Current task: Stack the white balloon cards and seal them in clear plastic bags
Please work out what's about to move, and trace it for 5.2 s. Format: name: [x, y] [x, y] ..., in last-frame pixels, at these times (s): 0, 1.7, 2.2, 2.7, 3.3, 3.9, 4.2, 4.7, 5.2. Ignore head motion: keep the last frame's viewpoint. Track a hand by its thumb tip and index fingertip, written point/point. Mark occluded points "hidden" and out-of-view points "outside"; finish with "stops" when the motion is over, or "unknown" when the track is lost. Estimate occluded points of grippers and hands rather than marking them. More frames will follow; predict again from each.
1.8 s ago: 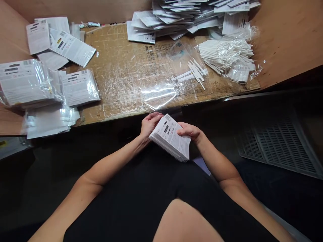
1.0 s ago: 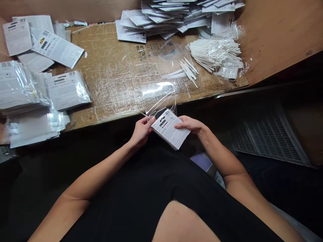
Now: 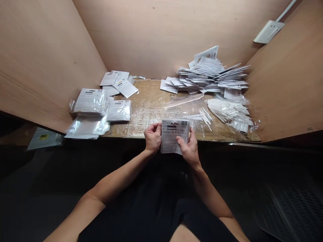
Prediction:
stack of white balloon cards: [175, 136] [160, 105] [158, 110] [158, 111] [157, 110] [158, 120] [159, 121] [157, 123] [166, 120]
clear plastic bag: [181, 113] [160, 109] [158, 114] [158, 115] [158, 116] [158, 124] [158, 126] [157, 124] [165, 120]
left hand: [163, 123]/[163, 126] [160, 116]/[157, 113] [163, 107]/[163, 100] [166, 110]/[165, 102] [166, 118]/[167, 107] [160, 130]/[166, 123] [145, 141]/[152, 137] [148, 124]/[146, 131] [156, 114]/[154, 118]

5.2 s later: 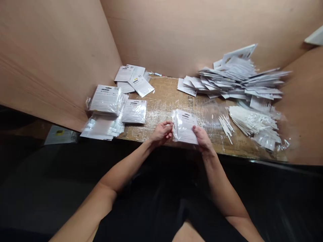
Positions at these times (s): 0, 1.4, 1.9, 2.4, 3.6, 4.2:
stack of white balloon cards: [185, 127] [164, 81] stops
clear plastic bag: [184, 127] [164, 81] stops
bunch of white balloon cards: [136, 81] [129, 76] [130, 74] [172, 71] [200, 113] [192, 114]
right hand: [193, 122]/[189, 124] [128, 73]/[131, 71] [129, 74]/[131, 73] [176, 71]/[178, 65] [218, 112]/[215, 113] [198, 117]/[199, 115]

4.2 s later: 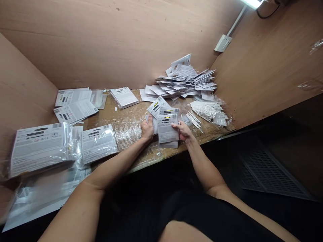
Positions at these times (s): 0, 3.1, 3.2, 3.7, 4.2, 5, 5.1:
bunch of white balloon cards: [165, 122] [178, 116] stops
bunch of white balloon cards: [75, 106] hidden hidden [146, 88] [163, 133] [131, 150] [130, 150]

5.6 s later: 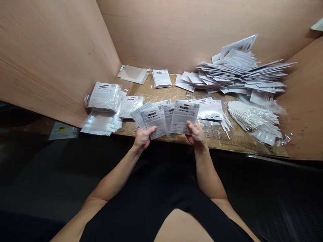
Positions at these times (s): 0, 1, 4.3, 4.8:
bunch of white balloon cards: [210, 110] [210, 110] [180, 118] [168, 119]
bunch of white balloon cards: [166, 118] [192, 108] hidden hidden
single white balloon card: hidden [157, 113] [161, 99] [161, 99]
left hand: [157, 127]/[152, 118] [158, 115]/[154, 111] [155, 106]/[160, 102] [168, 128]/[162, 117]
right hand: [187, 121]/[183, 120] [193, 113]/[197, 105] [183, 120]/[184, 116] [169, 131]/[169, 118]

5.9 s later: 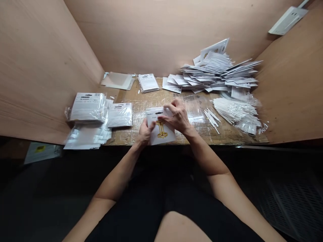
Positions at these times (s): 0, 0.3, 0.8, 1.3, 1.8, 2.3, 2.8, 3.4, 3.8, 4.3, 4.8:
bunch of white balloon cards: [160, 126] [160, 121] [163, 126] [170, 166] [208, 149] [194, 148] [203, 174] [197, 165] [200, 160] [196, 159] [202, 154]
clear plastic bag: [193, 110] [193, 110] [193, 110] [193, 110] [188, 119] [183, 132] [186, 132] [192, 135] [181, 132] [183, 128] [187, 114]
left hand: [154, 121]/[155, 119] [162, 131]/[153, 119] [164, 133]/[155, 120] [163, 149]/[165, 146] [181, 139]/[183, 125] [176, 155]/[173, 153] [182, 148]/[180, 148] [187, 146]/[184, 148] [184, 150]/[183, 152] [177, 150]/[181, 153] [182, 142]/[185, 143]
right hand: [156, 116]/[162, 108] [169, 127]/[175, 107] [164, 134]/[165, 120] [178, 151]/[169, 151] [218, 153]/[213, 149] [202, 150]/[198, 148] [210, 168]/[206, 166] [205, 164]/[201, 159] [207, 160]/[207, 158] [199, 164]/[205, 165] [204, 161]/[213, 164]

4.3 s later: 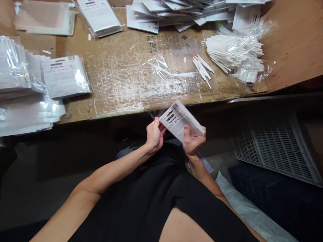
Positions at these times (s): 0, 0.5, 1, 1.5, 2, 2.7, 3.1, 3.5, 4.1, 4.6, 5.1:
bunch of white balloon cards: [182, 122] [186, 114] [175, 77] [178, 66] [184, 59] [198, 57] [202, 56] [165, 53] [146, 65] [146, 74] [149, 73]
clear plastic bag: [164, 87] [164, 60] outside hidden hidden hidden hidden hidden [163, 43] outside outside
left hand: [158, 115]/[163, 118] [158, 102]/[164, 105] [145, 68]/[148, 75] [103, 20]/[149, 22] [133, 47]/[154, 65] outside/[179, 8] [144, 12]/[161, 50] [154, 43]/[141, 39] [141, 58]/[136, 60] [138, 68]/[129, 53] [154, 72]/[140, 55]
right hand: [185, 126]/[192, 126] [188, 122]/[199, 124] [178, 94]/[189, 95] [183, 79]/[190, 85] [190, 75]/[198, 79] [208, 66]/[212, 66] [218, 63]/[222, 63] [173, 72]/[181, 67] [147, 56]/[157, 47] [154, 72]/[160, 62] [150, 66]/[161, 52]

